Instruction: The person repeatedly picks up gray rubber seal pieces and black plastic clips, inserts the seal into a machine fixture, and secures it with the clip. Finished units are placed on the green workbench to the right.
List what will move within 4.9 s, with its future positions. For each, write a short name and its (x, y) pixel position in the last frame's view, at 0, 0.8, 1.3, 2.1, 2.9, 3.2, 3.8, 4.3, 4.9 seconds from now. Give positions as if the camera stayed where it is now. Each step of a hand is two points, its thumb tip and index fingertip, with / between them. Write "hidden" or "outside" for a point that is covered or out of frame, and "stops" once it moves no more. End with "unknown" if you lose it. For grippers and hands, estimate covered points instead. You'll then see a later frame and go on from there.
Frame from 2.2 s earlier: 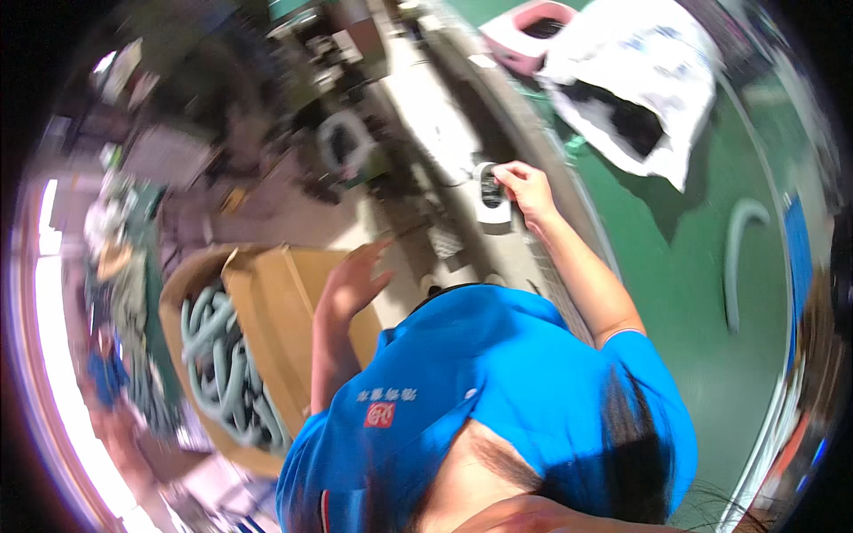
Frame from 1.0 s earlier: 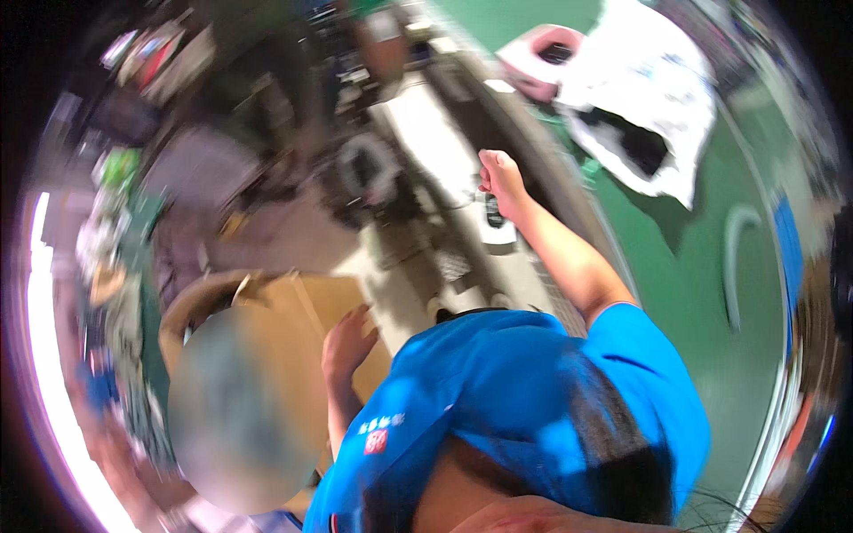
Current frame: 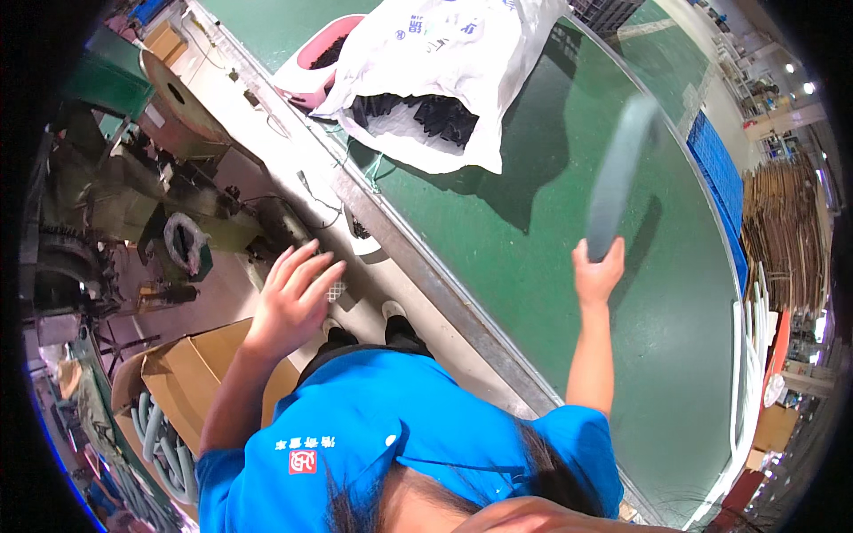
curved gray foam-covered tube: (614, 176) (282, 365) (265, 364) (251, 374) (182, 348) (158, 334) (156, 333) (156, 333) (185, 395)
black plastic clip: hidden hidden hidden (258, 272) (174, 279) (167, 269) (166, 271) (168, 269) (216, 354)
left hand: (323, 298)/(340, 264) (302, 381)/(274, 350) (282, 382)/(265, 362) (267, 381)/(244, 356) (194, 354)/(178, 339) (169, 338)/(156, 327) (164, 338)/(159, 325) (165, 341)/(161, 330) (195, 405)/(180, 382)
right hand: (582, 243)/(602, 235) (446, 122)/(449, 121) (418, 136)/(423, 124) (255, 253)/(259, 267) (158, 257)/(181, 267) (169, 243)/(168, 233) (173, 251)/(175, 248) (176, 245)/(183, 241) (163, 355)/(168, 363)

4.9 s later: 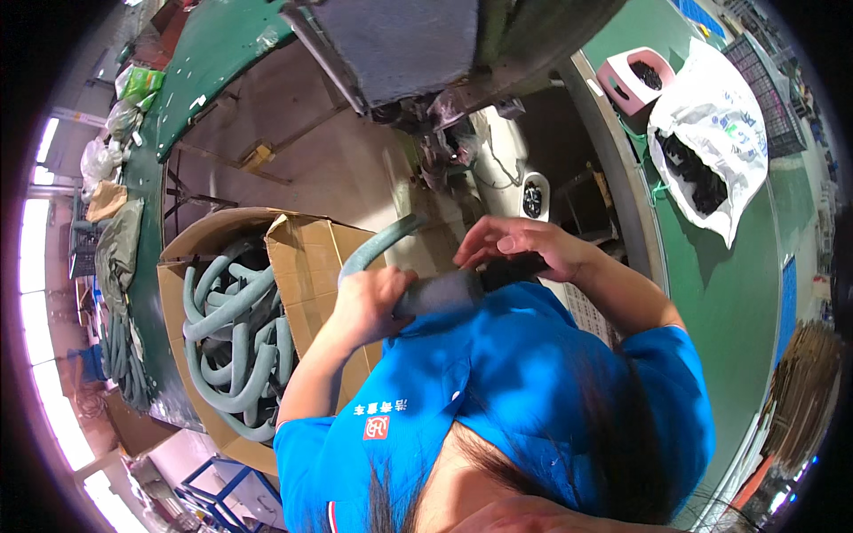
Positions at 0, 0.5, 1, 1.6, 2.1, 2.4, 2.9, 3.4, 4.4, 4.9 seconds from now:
curved gray foam-covered tube: (411, 298) (432, 282) (517, 274) (552, 239) (550, 254) (545, 254) (519, 285) (453, 264) (397, 263) (398, 273)
black plastic clip: (508, 270) (421, 231) (335, 195) hidden hidden hidden hidden hidden hidden hidden
black plastic clip: hidden hidden hidden hidden (661, 162) (635, 190) (589, 219) (488, 189) (437, 192) (432, 204)
left hand: (403, 315)/(410, 279) (485, 322)/(490, 298) (387, 239)/(385, 225) (569, 249)/(556, 217) (561, 261)/(551, 225) (555, 265)/(545, 229) (525, 313)/(516, 256) (478, 270)/(458, 217) (416, 269)/(406, 224) (416, 282)/(402, 238)
right hand: (506, 244)/(470, 253) (537, 256)/(532, 300) (611, 236)/(583, 228) (659, 160)/(658, 159) (662, 154)/(658, 153) (652, 178)/(641, 191) (602, 199)/(591, 220) (492, 151)/(487, 177) (450, 114)/(453, 106) (460, 136)/(456, 131)

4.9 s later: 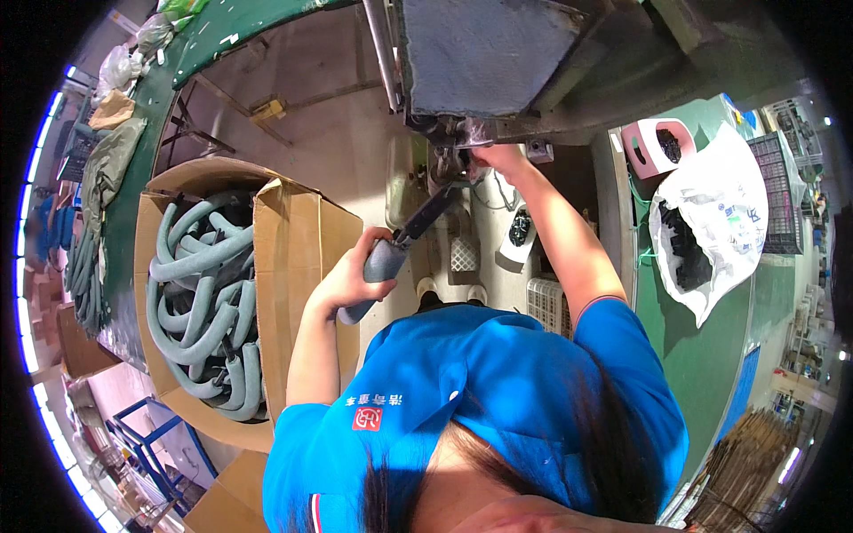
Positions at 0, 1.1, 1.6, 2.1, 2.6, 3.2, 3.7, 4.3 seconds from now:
curved gray foam-covered tube: (377, 272) (369, 311) (360, 318) (367, 309) (373, 291) (378, 230) (376, 264) (360, 250)
black plastic clip: (428, 213) (401, 251) (392, 258) (398, 248) (412, 231) (444, 167) (442, 162) (446, 155)
left hand: (393, 286)/(390, 238) (380, 320)/(370, 280) (377, 328)/(364, 287) (382, 319)/(369, 279) (387, 304)/(380, 259) (424, 209)/(415, 164) (428, 204)/(423, 182) (421, 194)/(420, 164)
right hand: (470, 151)/(468, 145) (463, 171)/(461, 168) (469, 142)/(468, 131) (460, 135)/(454, 133) (446, 152)/(439, 150) (466, 124)/(468, 109) (460, 125)/(462, 116) (464, 136)/(463, 136)

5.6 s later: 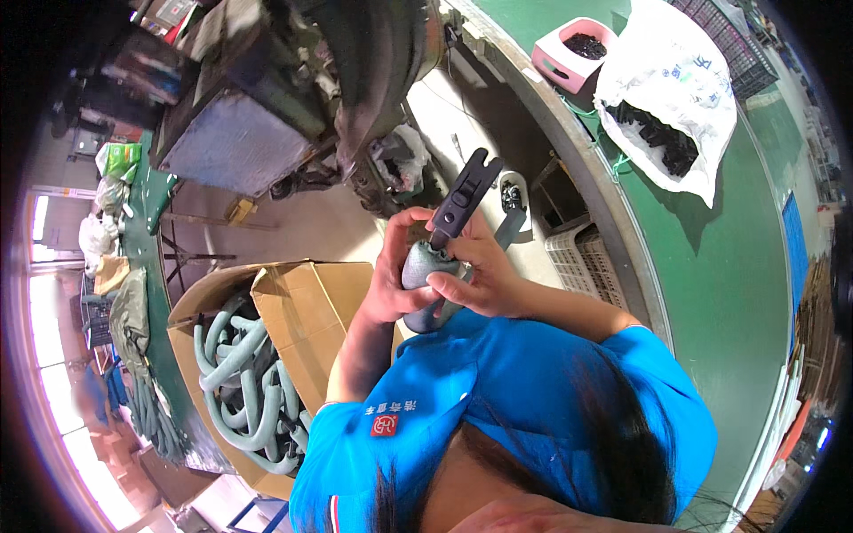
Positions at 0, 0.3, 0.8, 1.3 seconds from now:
curved gray foam-covered tube: (425, 306) (448, 308) (471, 306) (438, 373)
black plastic clip: (465, 195) (493, 183) (479, 178) (406, 266)
left hand: (440, 290)/(423, 210) (475, 281)/(450, 199) (480, 282)/(452, 218) (445, 344)/(421, 316)
right hand: (430, 290)/(429, 257) (467, 268)/(467, 237) (486, 266)/(486, 228) (456, 278)/(429, 278)

